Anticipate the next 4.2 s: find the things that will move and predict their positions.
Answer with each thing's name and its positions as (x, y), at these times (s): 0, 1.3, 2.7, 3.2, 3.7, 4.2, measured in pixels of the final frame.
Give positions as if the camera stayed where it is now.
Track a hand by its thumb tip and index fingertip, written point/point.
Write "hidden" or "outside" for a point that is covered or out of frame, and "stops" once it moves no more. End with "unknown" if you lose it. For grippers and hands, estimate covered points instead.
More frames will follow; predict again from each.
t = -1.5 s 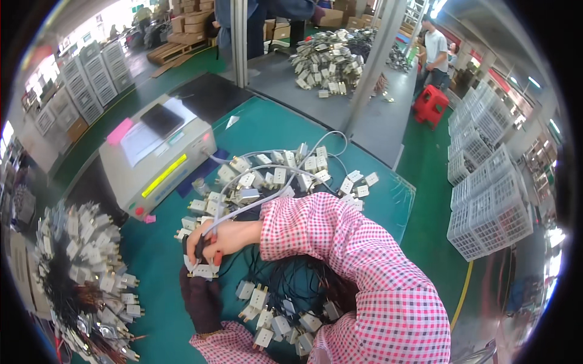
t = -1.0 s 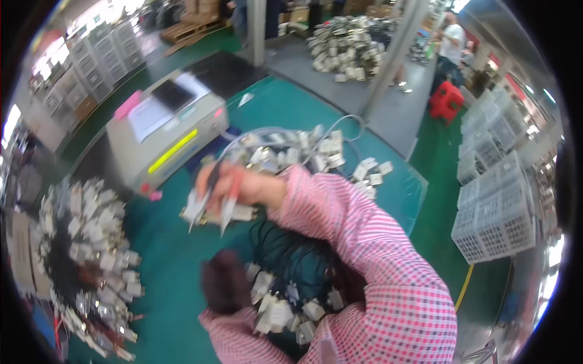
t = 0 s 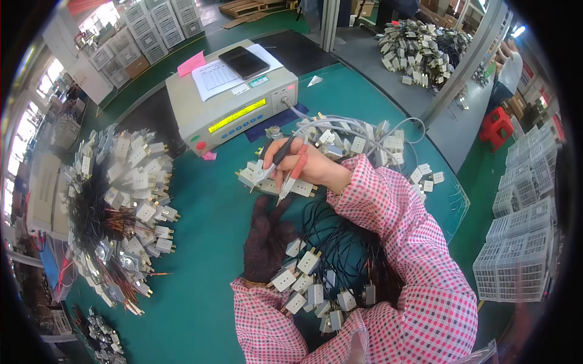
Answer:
red and black test clips: (284, 166) (270, 196) (295, 144) (273, 159) (302, 151) (313, 148)
white thermostat with black wires: (269, 186) (253, 218) hidden hidden hidden hidden
left hand: (260, 218)/(269, 199) (244, 225)/(251, 210) (287, 311)/(327, 302) (232, 212)/(242, 206) (286, 231)/(293, 206) (310, 199)/(312, 189)
right hand: (280, 166)/(267, 165) (273, 198)/(257, 199) (290, 145)/(278, 137) (267, 159)/(259, 155) (299, 151)/(291, 145) (307, 145)/(301, 138)

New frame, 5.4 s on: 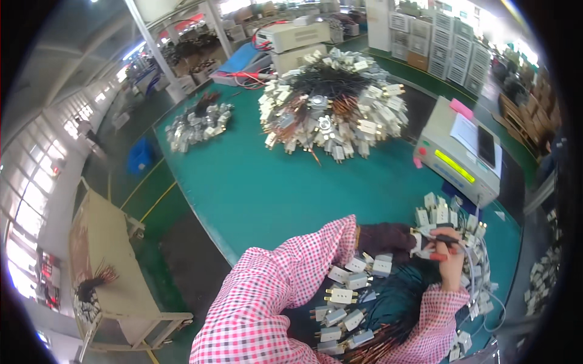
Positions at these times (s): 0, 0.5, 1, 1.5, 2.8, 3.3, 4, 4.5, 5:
red and black test clips: (435, 247) (441, 243) (459, 241) (445, 235) (429, 239) (459, 240) (458, 232) (447, 234) (441, 232)
white thermostat with black wires: hidden hidden hidden (418, 215) (410, 236) hidden hidden hidden hidden
white thermostat with black wires: hidden hidden hidden (428, 198) (428, 198) (428, 198) (424, 189) (417, 202) (421, 215)
left hand: (411, 244)/(408, 249) (419, 247)/(423, 248) (400, 258)/(412, 269) (418, 223)/(420, 207) (406, 238)/(417, 233) (388, 243)/(392, 253) (417, 212)/(422, 209) (413, 214)/(420, 205) (412, 218)/(417, 221)
right hand: (438, 237)/(434, 234) (446, 235)/(445, 229) (465, 231)/(467, 223) (447, 232)/(447, 219) (430, 232)/(426, 227) (459, 233)/(463, 221) (459, 230)/(460, 217) (450, 228)/(449, 218) (443, 230)/(441, 217)

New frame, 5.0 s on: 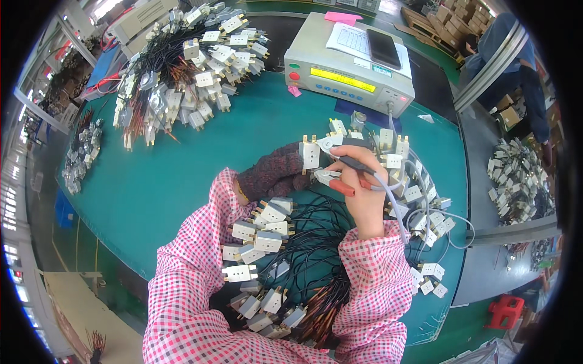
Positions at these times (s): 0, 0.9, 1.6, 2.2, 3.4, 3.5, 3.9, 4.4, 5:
red and black test clips: (343, 169) (359, 167) (358, 168) (349, 171) stops
white thermostat with black wires: (310, 155) (315, 160) (315, 160) (317, 159) (315, 156) (315, 156) (316, 158) (317, 164) (315, 164)
left hand: (299, 162)/(311, 161) (305, 163)/(315, 160) (304, 163)/(316, 160) (309, 167)/(314, 170) (303, 179)/(311, 166) (304, 177)/(312, 166) (304, 177)/(313, 166) (307, 167)/(315, 168) (302, 170)/(310, 169)
right hand: (345, 165)/(336, 151) (358, 165)/(355, 148) (358, 166)/(355, 148) (352, 165)/(348, 151) (346, 166)/(337, 152) (345, 166)/(337, 152) (347, 165)/(339, 153) (347, 164)/(339, 154) (344, 160)/(339, 154)

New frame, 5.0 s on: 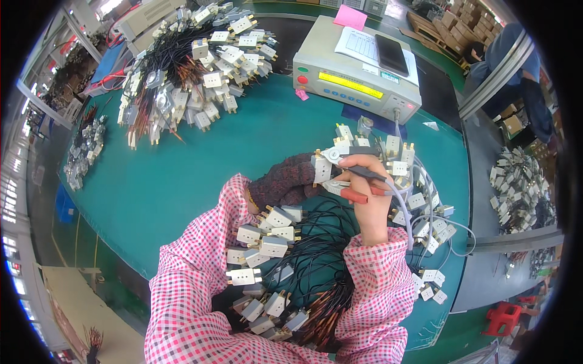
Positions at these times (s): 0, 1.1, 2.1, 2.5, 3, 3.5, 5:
red and black test clips: (353, 179) (352, 180) (351, 181) (356, 182) (351, 183) (351, 183) (329, 167)
white thermostat with black wires: (322, 169) (324, 164) (324, 164) (326, 165) (325, 164) (324, 164) (265, 219)
left hand: (310, 175)/(317, 174) (312, 186)/(324, 173) (307, 191)/(318, 171) (314, 186)/(322, 170) (313, 184)/(324, 172) (311, 186)/(322, 170) (272, 224)/(274, 205)
right hand: (353, 166)/(348, 160) (355, 173)/(347, 161) (352, 173)/(344, 162) (354, 174)/(350, 162) (352, 174)/(348, 162) (351, 174)/(348, 161) (327, 168)/(321, 161)

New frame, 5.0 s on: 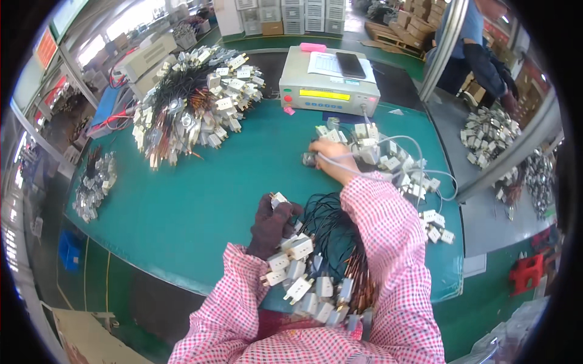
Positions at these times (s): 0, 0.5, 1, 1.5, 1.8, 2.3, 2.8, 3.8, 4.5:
red and black test clips: (319, 157) (324, 161) (319, 163) (290, 154) (289, 160) (286, 165) (287, 165) (312, 144) (310, 144)
white thermostat with black wires: (279, 201) (273, 189) (267, 177) (262, 167) (266, 170) (267, 172) (269, 172) hidden hidden
left hand: (286, 200)/(283, 191) (286, 145)/(278, 127) (272, 165)/(265, 153) (255, 165)/(269, 164) (255, 166)/(273, 165) (256, 168)/(273, 167) (259, 167)/(273, 166) (269, 205)/(273, 231) (312, 175)/(306, 160)
right hand: (318, 157)/(312, 154) (322, 162)/(318, 157) (321, 163)/(314, 157) (291, 154)/(282, 148) (289, 159)/(280, 153) (290, 164)/(280, 160) (291, 167)/(279, 162) (309, 142)/(302, 134) (304, 150)/(301, 142)

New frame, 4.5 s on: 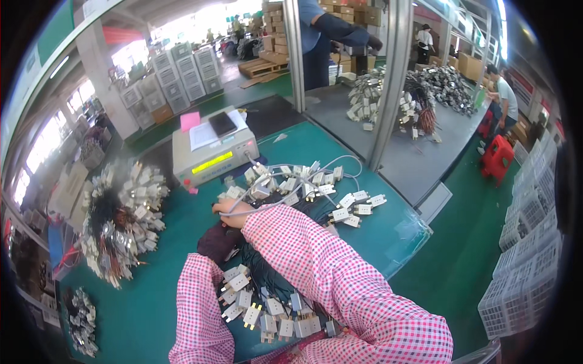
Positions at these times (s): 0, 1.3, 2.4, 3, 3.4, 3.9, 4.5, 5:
red and black test clips: (221, 208) (218, 208) (234, 222) (236, 223) (247, 189) (237, 197) (234, 210) (235, 213)
white thermostat with black wires: (233, 207) (233, 207) (233, 207) (233, 207) (233, 207) (227, 216) (230, 228) (228, 231)
left hand: (235, 232)/(226, 223) (220, 235)/(226, 227) (215, 235)/(226, 225) (218, 235)/(228, 227) (238, 262)/(255, 264) (233, 221)/(228, 217) (224, 227)/(232, 217) (219, 234)/(228, 219)
right hand: (220, 216)/(215, 211) (222, 216)/(218, 211) (236, 226)/(226, 225) (237, 225)/(229, 226) (244, 188)/(235, 184) (236, 195)/(228, 196) (236, 212)/(226, 212) (237, 217)/(227, 216)

